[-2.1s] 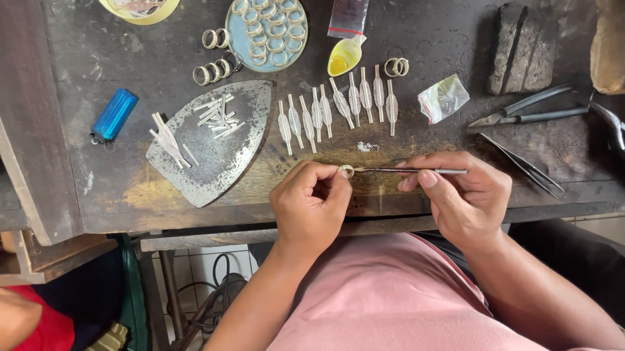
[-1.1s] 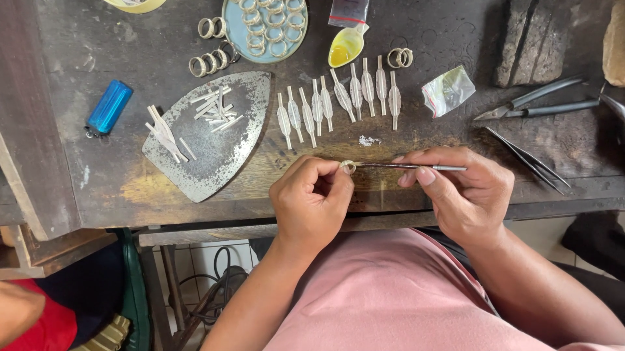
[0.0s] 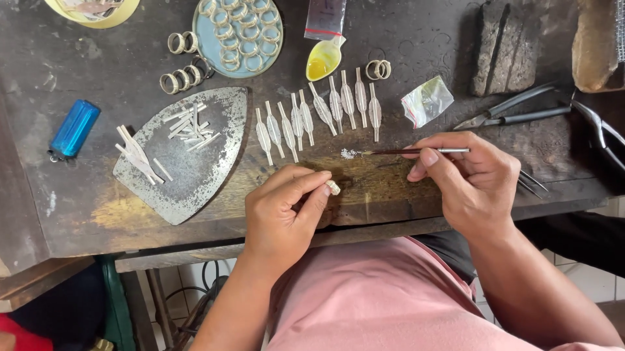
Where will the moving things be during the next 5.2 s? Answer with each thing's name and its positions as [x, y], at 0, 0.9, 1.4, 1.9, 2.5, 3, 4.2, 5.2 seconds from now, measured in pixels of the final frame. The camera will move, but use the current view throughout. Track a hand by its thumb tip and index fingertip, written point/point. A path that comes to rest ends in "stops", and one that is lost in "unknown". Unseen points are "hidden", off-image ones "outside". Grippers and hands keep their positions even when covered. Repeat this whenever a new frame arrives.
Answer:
thin paintbrush: [414, 151] [420, 163] [394, 177] [395, 177] [397, 179] stops
left hand: [328, 186]/[330, 174] [326, 186]/[330, 179] [325, 189]/[328, 186] stops
right hand: [425, 149]/[419, 145] [433, 161]/[427, 157] [408, 173]/[401, 172] [406, 173]/[402, 174] [410, 176]/[403, 177] stops

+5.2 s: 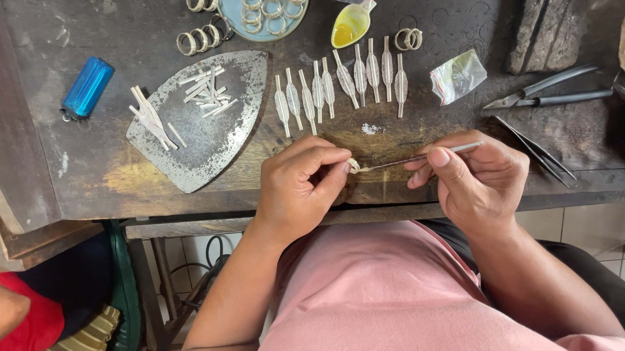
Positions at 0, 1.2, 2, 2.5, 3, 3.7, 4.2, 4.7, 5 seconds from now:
right hand: [435, 150]/[427, 155] [436, 146]/[429, 154] [436, 149]/[431, 156] [444, 161]/[434, 153] [437, 158]/[429, 152] [438, 160]/[429, 153] stops

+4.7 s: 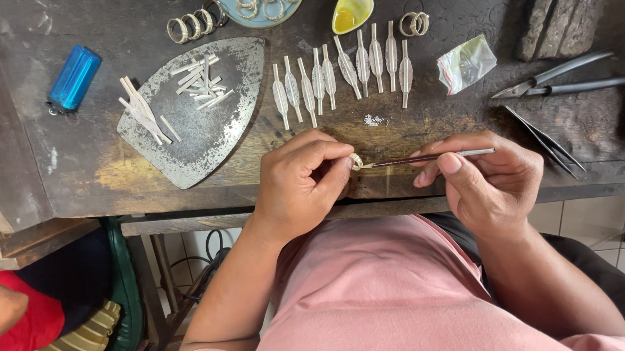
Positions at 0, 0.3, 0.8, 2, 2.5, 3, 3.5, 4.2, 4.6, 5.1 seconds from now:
silver filigree ring: [355, 161] [356, 162] [355, 162] [356, 161] [356, 161] [355, 161] [354, 166] [337, 151] [345, 147] [372, 164]
thin paintbrush: [428, 158] [427, 158] [428, 156] [429, 160] [429, 160] [447, 153] [444, 154] [443, 151] [471, 175] [447, 171]
left hand: [348, 154]/[351, 155] [348, 154]/[351, 154] [348, 154]/[351, 155] [349, 153]/[352, 154] [347, 154]/[352, 154] [355, 158]/[354, 148] [353, 163]/[352, 155] [333, 151]/[332, 159] [343, 164]/[337, 160] [380, 193]/[359, 184]
right hand: [445, 157]/[434, 150] [444, 158]/[433, 150] [446, 156]/[436, 148] [444, 165]/[434, 150] [445, 163]/[436, 151] [468, 155]/[456, 145] [462, 155]/[450, 148] [471, 151]/[451, 143] [520, 175]/[478, 163] [423, 177]/[392, 158]

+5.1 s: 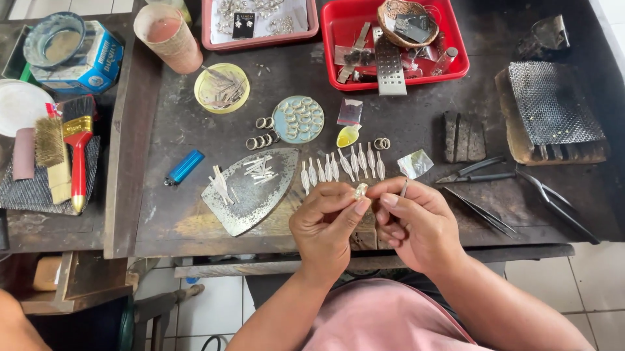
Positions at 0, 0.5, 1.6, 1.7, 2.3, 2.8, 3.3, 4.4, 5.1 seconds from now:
silver filigree ring: [360, 191] [372, 201] [369, 218] [366, 217] [346, 150] [337, 139] [338, 141] [338, 146] [336, 149]
thin paintbrush: [400, 198] [396, 202] hidden hidden [393, 103] [380, 112] [377, 114] [380, 111] [384, 112]
left hand: [365, 203]/[354, 196] [377, 209]/[368, 201] [366, 221]/[366, 199] [364, 219]/[361, 199] [343, 148]/[345, 143] [332, 138]/[334, 132] [333, 140]/[336, 133] [334, 142]/[338, 137] [333, 146]/[337, 142]
right hand: [389, 201]/[372, 194] [382, 201]/[372, 200] [374, 205]/[368, 207] [372, 201]/[366, 203] [405, 86]/[384, 104] [377, 108]/[378, 111] [373, 111]/[374, 114] [377, 106]/[378, 108] [385, 105]/[386, 110]

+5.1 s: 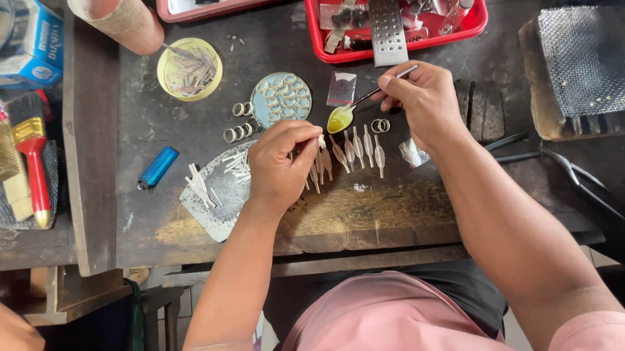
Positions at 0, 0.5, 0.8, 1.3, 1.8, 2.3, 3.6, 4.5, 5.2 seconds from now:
silver filigree ring: [321, 141] [345, 186] [347, 190] [359, 202] [359, 201] [359, 202] [347, 179] [349, 187] [356, 193]
thin paintbrush: [379, 89] [382, 93] [404, 120] [410, 187] [408, 188] [407, 190] [366, 93] [413, 153] [407, 184]
left hand: [318, 137]/[321, 132] [340, 184]/[346, 179] [342, 187]/[346, 181] [357, 195]/[362, 194] [358, 195]/[361, 194] [357, 195]/[362, 196] [342, 174]/[348, 172] [345, 184]/[347, 180] [352, 187]/[359, 187]
right hand: [380, 80]/[381, 86] [381, 83]/[385, 92] [408, 113]/[408, 113] [420, 186]/[419, 183] [415, 189]/[414, 183] [414, 191]/[413, 185] [366, 90]/[362, 89] [415, 150]/[414, 147] [412, 184]/[412, 177]

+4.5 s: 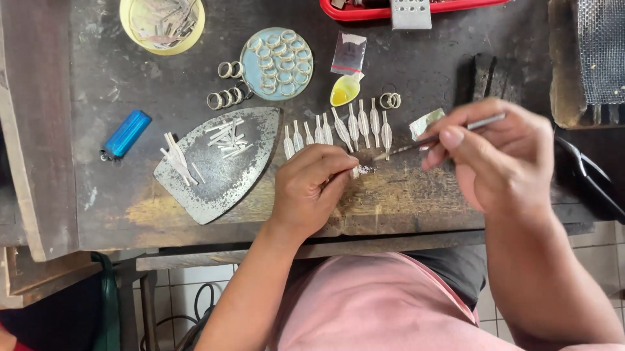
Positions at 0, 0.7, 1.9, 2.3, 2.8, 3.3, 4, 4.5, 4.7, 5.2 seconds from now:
silver filigree ring: [355, 171] [363, 177] [363, 178] [361, 176] [358, 169] [350, 184] [350, 179] [350, 179] [350, 180] [349, 185]
thin paintbrush: [437, 137] [417, 170] [415, 169] [422, 169] [423, 162] [428, 164] [407, 161] [405, 162] [406, 161] [411, 160]
left hand: [350, 166]/[355, 163] [359, 170]/[367, 172] [359, 170]/[368, 172] [357, 171]/[366, 167] [352, 165]/[353, 163] [343, 181]/[344, 179] stops
right hand: [441, 133]/[438, 129] [424, 169]/[423, 162] [421, 168]/[420, 161] [430, 166]/[427, 162] [434, 157]/[430, 154] [431, 161]/[429, 158] [410, 157]/[405, 155] [410, 159]/[405, 155] [411, 159]/[406, 155] [415, 154]/[413, 153]

